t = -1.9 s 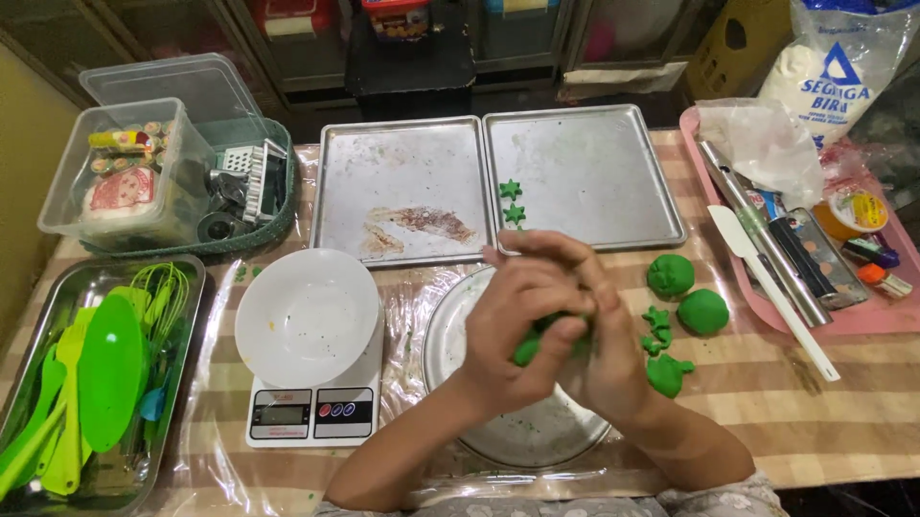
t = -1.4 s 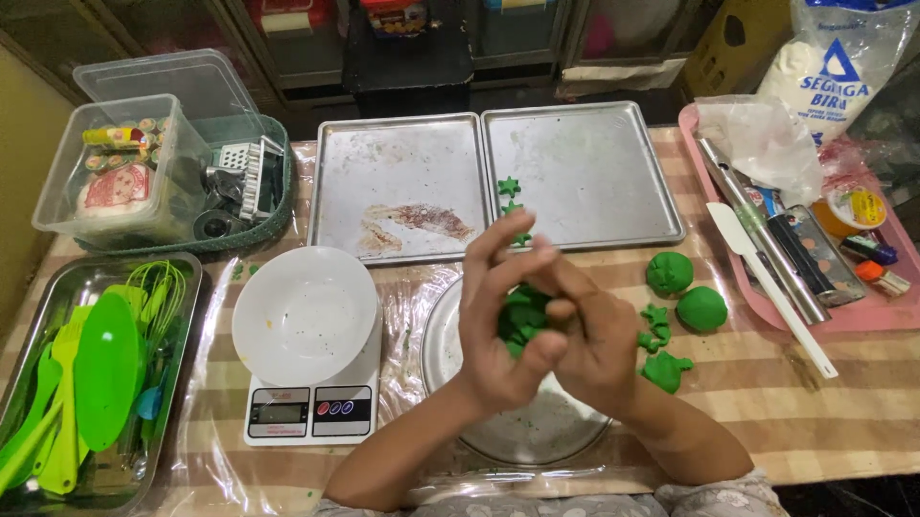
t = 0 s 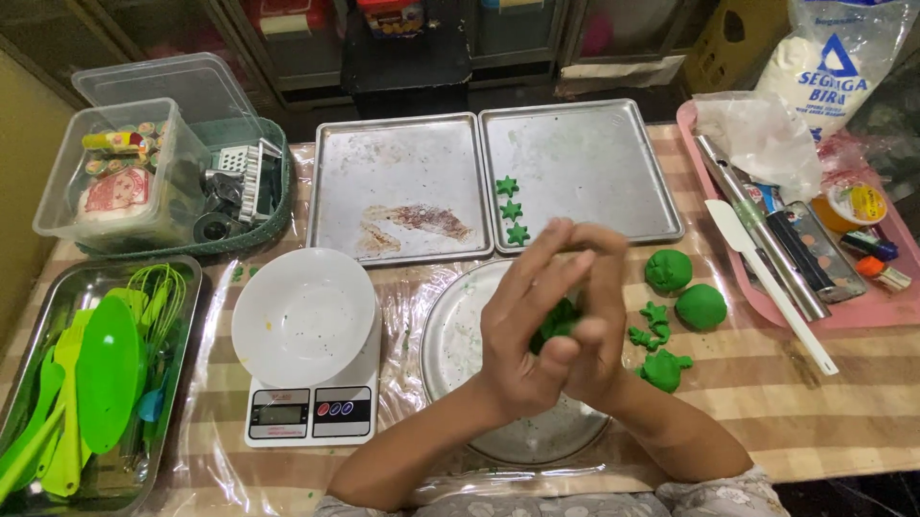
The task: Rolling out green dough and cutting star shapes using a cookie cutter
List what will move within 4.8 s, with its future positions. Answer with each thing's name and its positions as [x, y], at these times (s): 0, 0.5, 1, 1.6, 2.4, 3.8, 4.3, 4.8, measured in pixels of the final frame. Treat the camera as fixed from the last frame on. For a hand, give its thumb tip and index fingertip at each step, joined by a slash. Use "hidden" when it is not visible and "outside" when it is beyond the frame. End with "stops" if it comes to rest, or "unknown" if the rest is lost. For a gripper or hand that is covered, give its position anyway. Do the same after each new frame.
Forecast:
green dough piece: [555, 322] [511, 323] [507, 319] [502, 315] [551, 299] [528, 289] [524, 307] [520, 323]
left hand: [575, 352]/[583, 256] [491, 276]/[509, 252] [581, 420]/[572, 253] [464, 250]/[556, 236] [551, 350]/[561, 226] [518, 273]/[547, 239] [545, 320]/[555, 317] [560, 324]/[552, 318]
right hand: [591, 347]/[549, 252] [549, 309]/[568, 214] [583, 292]/[594, 235] [502, 297]/[491, 263] [565, 296]/[574, 214] [525, 266]/[533, 199] [788, 264]/[787, 250] [770, 268]/[781, 252]

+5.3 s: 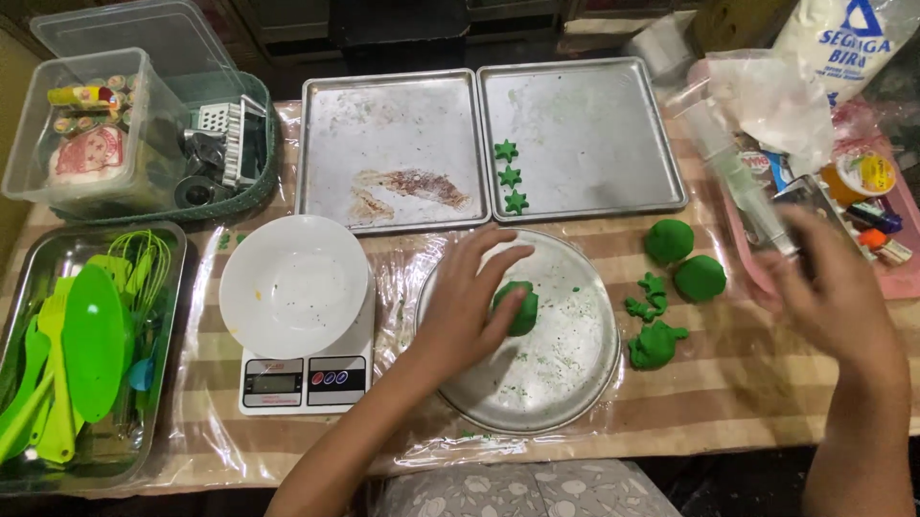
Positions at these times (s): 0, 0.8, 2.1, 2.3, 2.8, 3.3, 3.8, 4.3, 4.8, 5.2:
steel rolling pin: [747, 194] [529, 298] [522, 308] [525, 323] [521, 307] [520, 301] [520, 301] [529, 335] [518, 305] [520, 304]
left hand: [523, 288]/[530, 250] [483, 297]/[485, 301] [487, 277]/[482, 242] [485, 304]/[482, 267] [485, 283]/[487, 249] [483, 274]/[485, 243] [485, 278]/[482, 243] [494, 338]/[480, 290] [494, 269]/[481, 233] [491, 271]/[484, 236]
right hand: [767, 254]/[774, 213] [580, 315]/[577, 292] [546, 292]/[548, 253] [546, 317]/[545, 269] [543, 288]/[543, 244] [540, 278]/[539, 243] [538, 291]/[538, 246] [545, 342]/[550, 286] [535, 296]/[535, 250] [528, 298]/[532, 238]

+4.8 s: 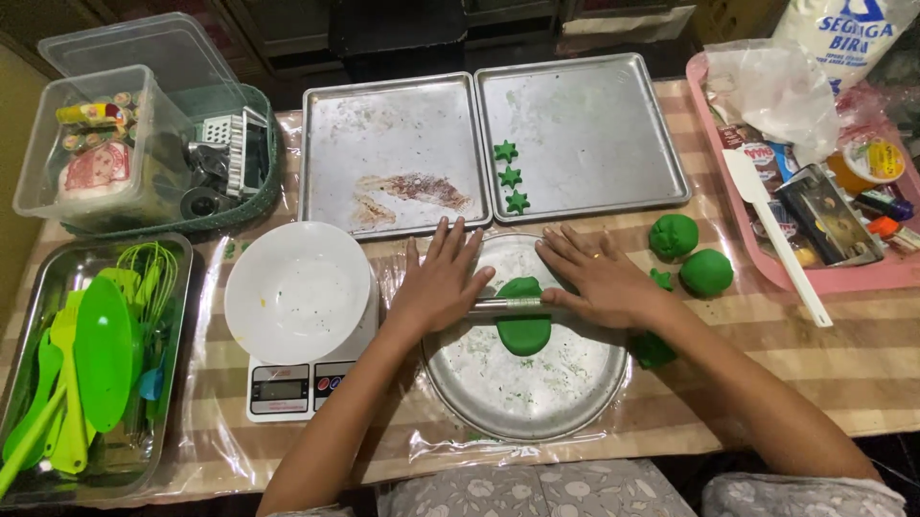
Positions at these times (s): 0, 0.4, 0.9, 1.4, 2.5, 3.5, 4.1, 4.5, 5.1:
steel rolling pin: [520, 304] [522, 304] [532, 334] [599, 249] [582, 252] [521, 304] [530, 323] [530, 336] [519, 293]
left hand: [495, 270]/[482, 235] [492, 271]/[485, 237] [494, 353]/[484, 310] [506, 288]/[509, 258] [531, 348]/[535, 335] [482, 281]/[474, 249] [495, 328]/[486, 286] [499, 354]/[486, 302] [488, 252]/[483, 220]
right hand: [538, 295]/[537, 250] [532, 298]/[534, 238] [562, 345]/[562, 312] [627, 282]/[651, 261] [629, 286]/[640, 263] [540, 286]/[541, 250] [542, 333]/[543, 280] [543, 355]/[540, 294] [524, 282]/[522, 234]

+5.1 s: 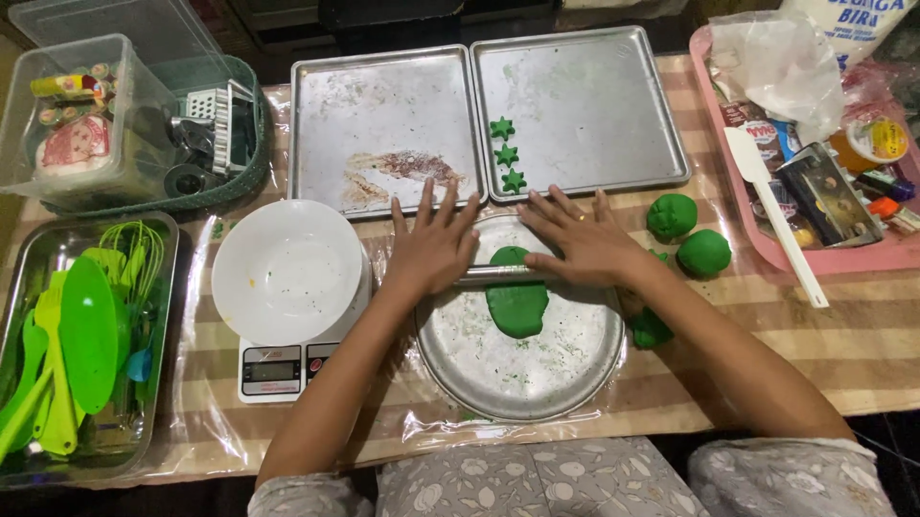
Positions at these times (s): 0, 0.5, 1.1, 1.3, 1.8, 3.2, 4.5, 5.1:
steel rolling pin: [515, 273] [521, 299] [528, 304] [515, 281] [513, 257] [529, 323] [594, 214] [589, 219]
left hand: [483, 230]/[477, 197] [484, 285]/[480, 247] [495, 302]/[473, 258] [499, 245]/[480, 207] [482, 191]/[469, 151] [486, 344]/[483, 296] [515, 260]/[520, 245] [522, 335]/[532, 328]
right hand: [520, 261]/[518, 212] [529, 314]/[531, 248] [529, 327]/[534, 254] [522, 285]/[525, 215] [524, 229]/[526, 187] [538, 369]/[551, 282] [661, 268]/[657, 246] [635, 264]/[645, 239]

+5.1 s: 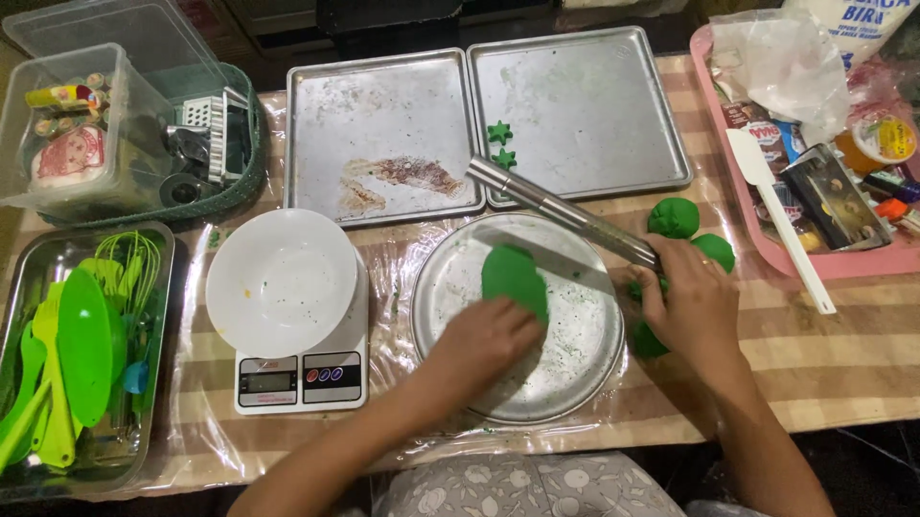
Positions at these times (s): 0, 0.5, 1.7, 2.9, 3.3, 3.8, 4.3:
green dough piece: [513, 290] [507, 313] stops
steel rolling pin: [586, 223] [513, 286] [511, 270] [515, 304] [515, 307] [518, 336] [518, 357]
left hand: [519, 342]/[529, 335] [466, 306]/[451, 285] [469, 252]/[471, 218] [468, 292]/[466, 248] [468, 260]/[463, 223] [471, 318]/[476, 271] [500, 389]/[474, 319]
right hand: [634, 268]/[644, 242] [557, 300]/[556, 273] [526, 275]/[523, 221] [547, 297]/[540, 245] [541, 254]/[539, 213] [542, 321]/[539, 272] [541, 382]/[547, 300]

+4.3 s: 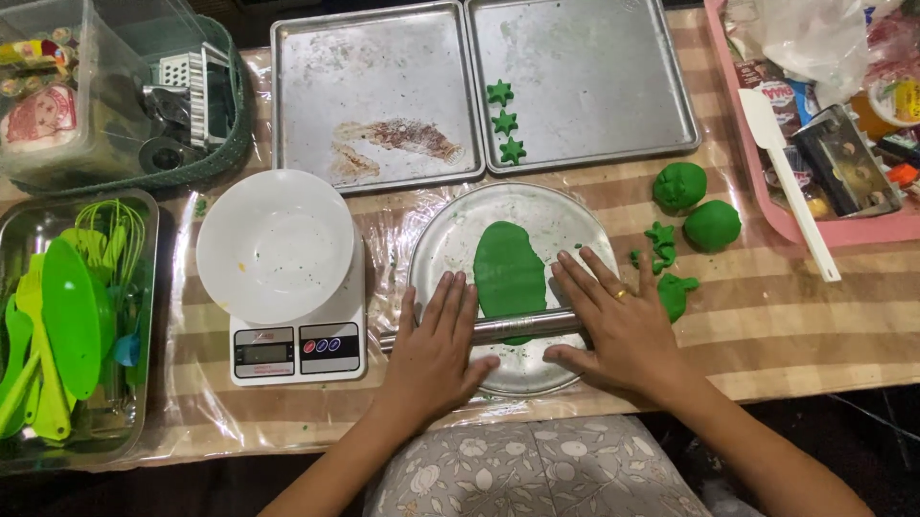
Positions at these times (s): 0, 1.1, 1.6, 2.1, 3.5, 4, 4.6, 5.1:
steel rolling pin: [520, 326] [527, 299] [682, 177] [804, 139] [811, 150] stops
metal cookie cutter with black handle: [839, 162] [839, 162] [839, 162] [839, 162] [535, 281] [511, 281] [508, 295] [508, 289]
left hand: [501, 358]/[475, 289] [476, 310]/[472, 254] [472, 338]/[478, 318] [476, 337]/[480, 317] [367, 286]/[355, 252] [377, 278]/[374, 255] [557, 197]/[609, 175] [560, 227]/[592, 216]
right hand: [543, 352]/[549, 269] [547, 310]/[557, 286] [709, 243]/[719, 202] [794, 174]/[818, 185] [547, 268]/[532, 256] [511, 263]/[502, 259] [537, 333]/[512, 304] [516, 335]/[500, 304]

